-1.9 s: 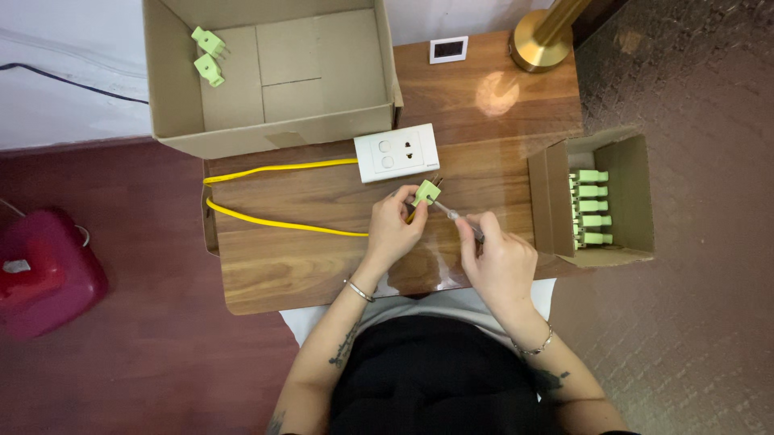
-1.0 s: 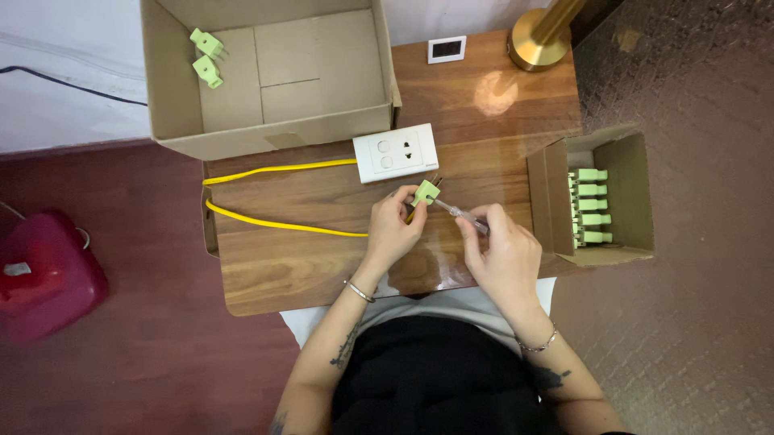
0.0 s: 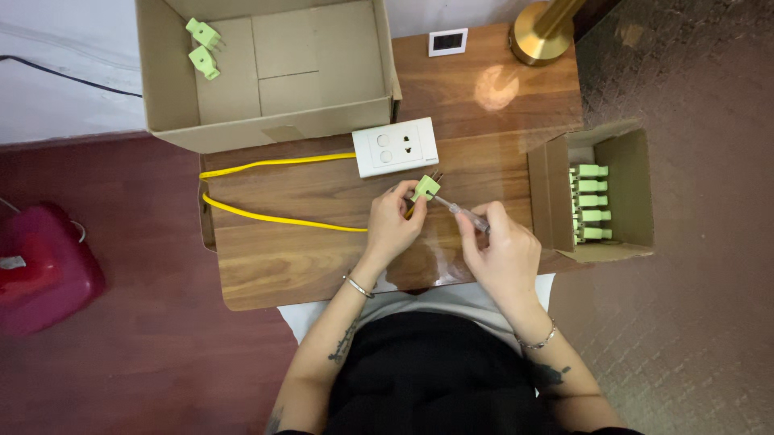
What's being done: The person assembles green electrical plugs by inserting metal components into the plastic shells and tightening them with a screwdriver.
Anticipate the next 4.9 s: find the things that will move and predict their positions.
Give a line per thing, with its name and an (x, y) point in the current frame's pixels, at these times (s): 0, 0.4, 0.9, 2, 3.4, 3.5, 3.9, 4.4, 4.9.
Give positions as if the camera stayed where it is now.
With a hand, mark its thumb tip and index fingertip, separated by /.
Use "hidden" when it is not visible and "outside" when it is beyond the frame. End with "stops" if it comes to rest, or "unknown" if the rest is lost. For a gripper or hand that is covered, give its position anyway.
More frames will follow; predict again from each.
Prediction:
green electrical plug: (427, 187) (427, 188) (426, 188) (427, 188) (429, 199) (429, 200) (442, 167) (426, 136) (423, 136)
clear-handled screwdriver: (461, 213) (461, 213) (457, 213) (494, 186) (479, 146) stops
yellow power cable: (269, 217) (269, 218) (267, 218) (268, 219) (268, 217) (268, 216) (272, 196) (268, 173) (268, 171)
left hand: (423, 202)/(423, 188) (423, 202)/(423, 188) (423, 201)/(424, 188) (423, 201)/(424, 189) (429, 211)/(429, 204) (427, 212)/(426, 205) (434, 220)/(435, 215) (400, 167)/(373, 144) (401, 167)/(372, 138)
right hand: (460, 221)/(475, 219) (464, 225)/(470, 217) (456, 220)/(471, 221) (493, 196)/(505, 195) (436, 209)/(427, 201) (432, 207)/(425, 202) (440, 168)/(437, 158) (420, 144)/(424, 129) (417, 145)/(421, 130)

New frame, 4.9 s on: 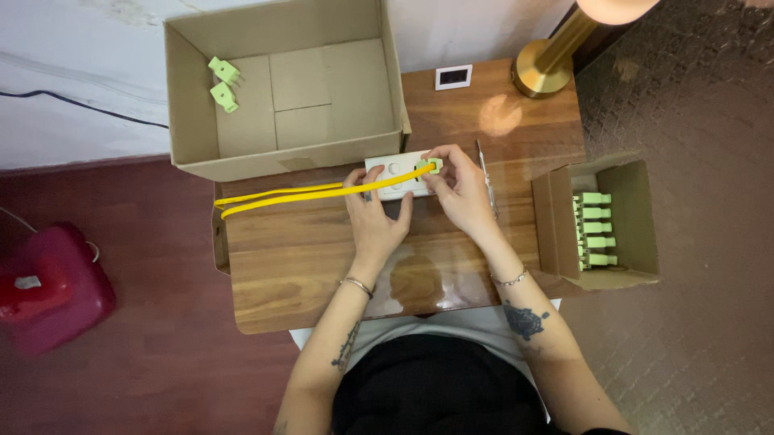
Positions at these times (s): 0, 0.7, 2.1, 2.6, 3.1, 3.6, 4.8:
left hand: (411, 194)/(383, 168) (414, 195)/(393, 168) (409, 186)/(396, 168) (401, 183)/(394, 173) (395, 180)/(379, 165) (396, 182)/(381, 166) (418, 194)/(390, 163)

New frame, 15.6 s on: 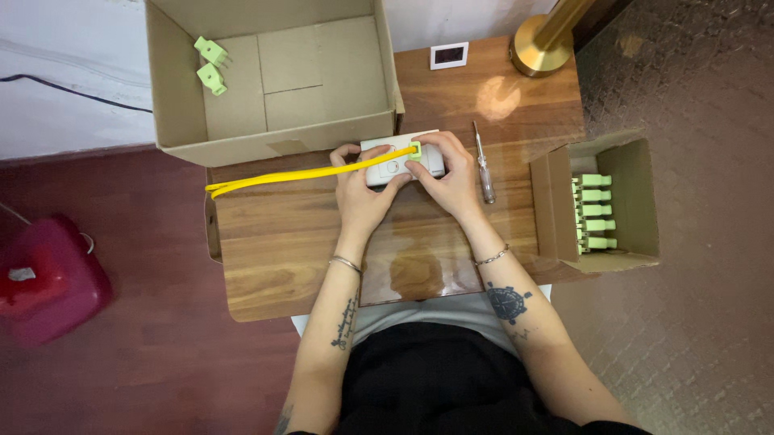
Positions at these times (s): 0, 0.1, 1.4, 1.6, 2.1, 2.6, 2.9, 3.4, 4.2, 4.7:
left hand: (411, 175)/(388, 148) (411, 176)/(388, 148) (412, 175)/(387, 147) (411, 175)/(388, 147) (412, 176)/(387, 148) (411, 175)/(388, 147) (410, 175)/(387, 149) (411, 175)/(389, 147) (410, 175)/(393, 149) (388, 161)/(380, 142)

